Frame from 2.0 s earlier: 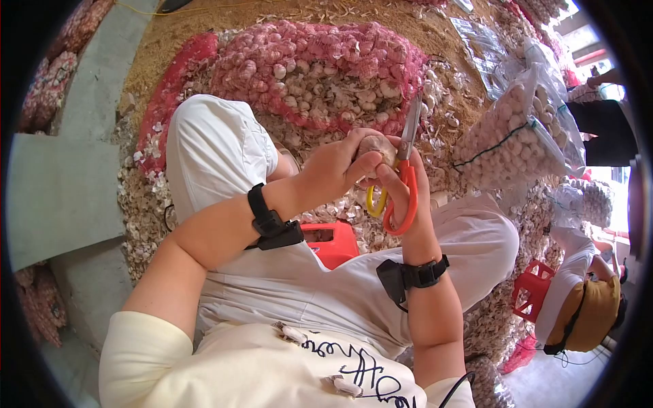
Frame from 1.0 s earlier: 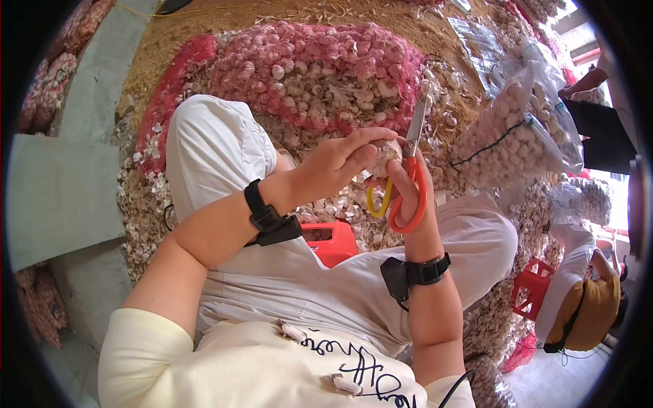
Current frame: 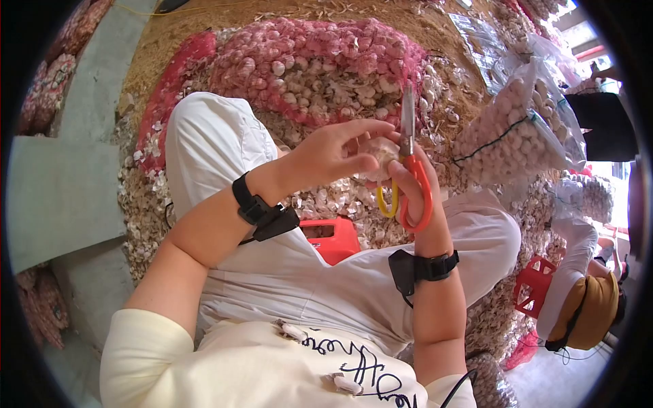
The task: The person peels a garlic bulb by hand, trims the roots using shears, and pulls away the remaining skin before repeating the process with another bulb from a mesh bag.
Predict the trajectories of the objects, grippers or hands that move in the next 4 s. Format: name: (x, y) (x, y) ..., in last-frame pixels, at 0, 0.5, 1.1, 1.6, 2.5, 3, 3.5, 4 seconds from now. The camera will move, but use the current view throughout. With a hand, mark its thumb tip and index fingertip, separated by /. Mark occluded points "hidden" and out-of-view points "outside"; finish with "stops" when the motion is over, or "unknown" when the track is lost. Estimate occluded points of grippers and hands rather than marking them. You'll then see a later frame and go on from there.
garlic bulb: (380, 157) (372, 152) (382, 151) (382, 151) (390, 149) (340, 112) (340, 121) (367, 146)
red and yellow handled shears: (406, 163) (400, 166) (411, 165) (412, 168) (419, 164) (391, 171) (348, 152) (348, 152)
left hand: (376, 159)/(383, 132) (380, 150)/(380, 131) (379, 154)/(386, 131) (380, 153)/(389, 128) (376, 138)/(388, 132) (330, 95)/(350, 111) (349, 111)/(353, 113) (379, 170)/(375, 127)
right hand: (393, 162)/(387, 136) (381, 160)/(381, 137) (392, 158)/(391, 134) (389, 158)/(390, 134) (401, 157)/(400, 131) (380, 170)/(396, 157) (383, 138)/(398, 122) (379, 153)/(380, 128)

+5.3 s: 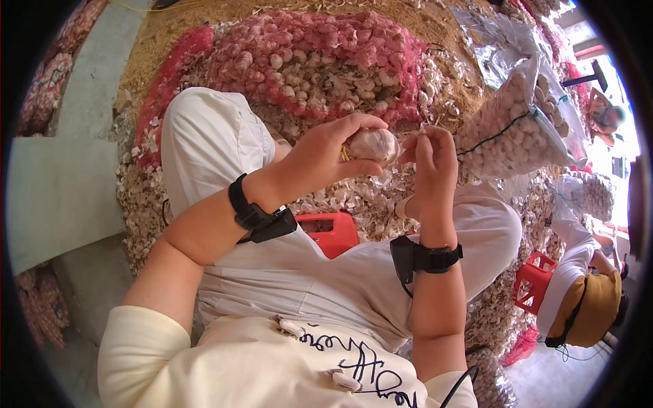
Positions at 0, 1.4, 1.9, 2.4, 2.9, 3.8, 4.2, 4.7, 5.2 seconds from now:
left hand: (379, 174)/(382, 126) (374, 146)/(383, 127) (375, 150)/(372, 125) (379, 151)/(378, 137) (371, 146)/(380, 117) (377, 159)/(378, 132) (372, 139)/(367, 126) (375, 139)/(366, 133) (360, 117)/(364, 127)
right hand: (417, 137)/(419, 132) (421, 133)/(415, 122) (382, 148)/(390, 130) (423, 133)/(412, 137) (424, 133)/(414, 117) (415, 133)/(421, 115) (379, 148)/(380, 125) (366, 156)/(374, 129) (386, 145)/(374, 125)

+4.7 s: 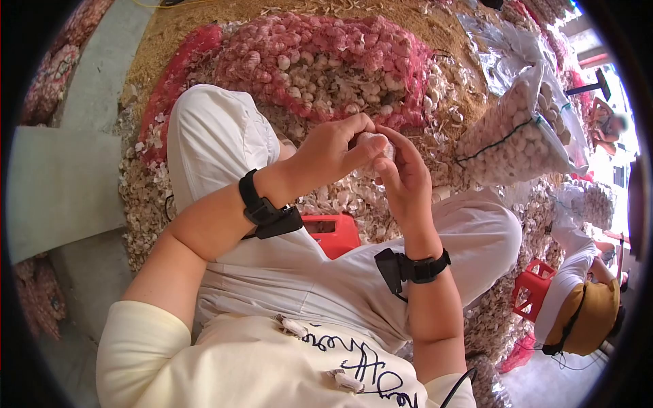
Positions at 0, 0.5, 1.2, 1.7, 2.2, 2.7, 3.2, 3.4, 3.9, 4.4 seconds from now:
garlic bulb: (373, 150) (374, 149) (382, 150) (381, 148) (375, 153) (388, 143) (388, 145) (392, 141) (392, 145) (381, 152)
left hand: (381, 141)/(372, 135) (367, 119)/(370, 129) (376, 132)/(391, 123) (385, 159)/(381, 136) (374, 138)/(371, 134) (385, 153)/(382, 126) (375, 131)/(380, 125) (383, 163)/(379, 133) (379, 142)/(381, 122) (354, 107)/(362, 127)
right hand: (372, 158)/(380, 132) (392, 147)/(380, 127) (410, 146)/(379, 130) (398, 155)/(386, 124) (371, 170)/(383, 134) (409, 148)/(384, 134) (406, 148)/(383, 130) (412, 144)/(391, 126) (391, 158)/(397, 128) (379, 168)/(385, 133)

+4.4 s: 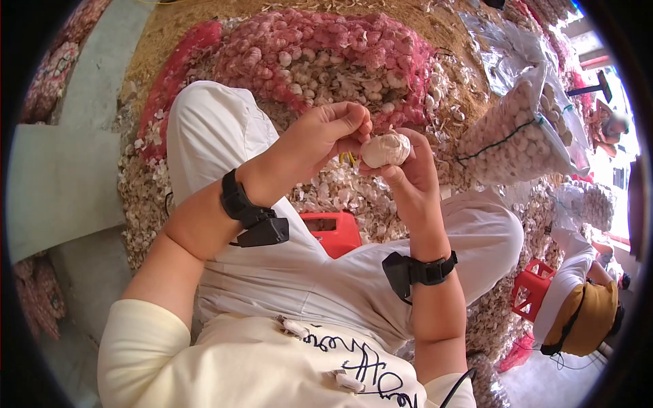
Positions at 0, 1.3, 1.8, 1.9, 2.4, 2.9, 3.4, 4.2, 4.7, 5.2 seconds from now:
garlic bulb: (386, 150) (389, 143) (384, 146) (386, 145) (434, 153) hidden hidden hidden hidden hidden
red and yellow handled shears: (349, 158) (349, 158) (349, 158) (349, 158) (349, 158) (349, 158) (349, 158) (349, 158) (380, 160) (434, 139)
left hand: (358, 104)/(366, 125) (385, 141)/(380, 117) (389, 151)/(381, 137) (389, 149)/(387, 139) (375, 135)/(380, 139) (372, 158)/(377, 157) (321, 119)/(320, 114) (346, 164)/(339, 159) (376, 165)/(375, 162) (427, 147)/(420, 140)
right hand: (383, 167)/(390, 132) (392, 157)/(396, 132) (412, 143)/(392, 127) (414, 143)/(395, 130) (456, 148)/(437, 143) (548, 138)/(537, 129) (477, 137)/(470, 125) (472, 138)/(465, 128) (463, 134)/(459, 125) (411, 166)/(438, 137)

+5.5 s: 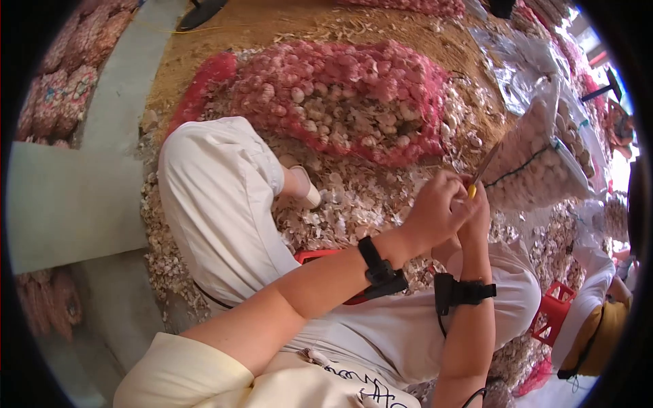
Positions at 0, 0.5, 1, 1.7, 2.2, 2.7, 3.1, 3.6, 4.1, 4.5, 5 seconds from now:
red and yellow handled shears: (477, 180) (511, 209) (505, 166) (480, 142) (489, 144) (453, 229) (415, 257) (400, 255) (385, 270) (384, 271) (418, 241)
garlic bulb: hidden hidden hidden hidden (393, 108) (386, 160) (370, 192) (371, 188) (381, 190) (378, 188) (375, 183)
left hand: (473, 203)/(462, 192) (385, 153)/(380, 153) (347, 128)/(343, 119) (336, 98)/(333, 95) (398, 89)/(404, 102) (362, 111)/(410, 157) (350, 142)/(387, 190) (358, 145)/(390, 191) (372, 156)/(395, 197) (375, 160)/(388, 185) (375, 167)/(388, 169)
right hand: (455, 189)/(459, 177) (515, 197)/(510, 181) (526, 177)/(504, 169) (480, 186)/(487, 159) (475, 167)/(469, 155) (439, 230)/(446, 190) (425, 241)/(427, 204) (422, 234)/(418, 196) (393, 233)/(405, 205) (385, 231)/(400, 215) (413, 228)/(425, 213)

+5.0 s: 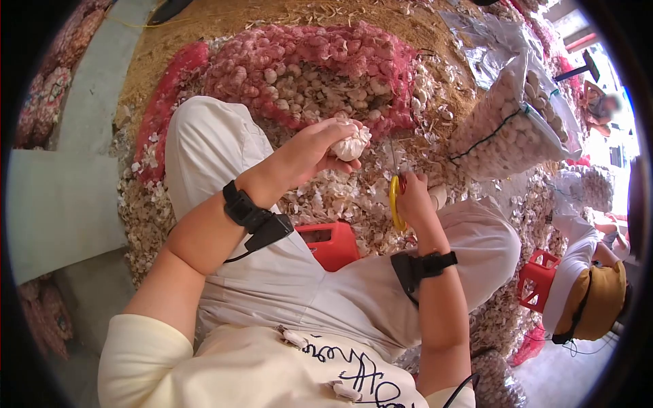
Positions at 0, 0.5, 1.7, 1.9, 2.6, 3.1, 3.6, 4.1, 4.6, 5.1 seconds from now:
red and yellow handled shears: (397, 188) (389, 202) stops
garlic bulb: (350, 141) (348, 143) (365, 154) (367, 156) (373, 156) (370, 162) (372, 151) (373, 154) (374, 151) (377, 160)
left hand: (350, 123)/(362, 128) (345, 126)/(359, 134) (372, 174)/(374, 131) (377, 179)/(379, 129) (379, 188)/(389, 133) (382, 168)/(389, 152) (358, 133)/(375, 126) (379, 172)/(384, 134) (377, 174)/(380, 131) (376, 182)/(389, 139)
right hand: (390, 191)/(401, 176) (386, 166)/(393, 158) (366, 172)/(379, 144) (373, 170)/(382, 147) (408, 150)/(408, 135) (399, 160)/(393, 155) (371, 171)/(388, 133) (406, 160)/(407, 155) (458, 150)/(456, 143) (403, 158)/(399, 154)

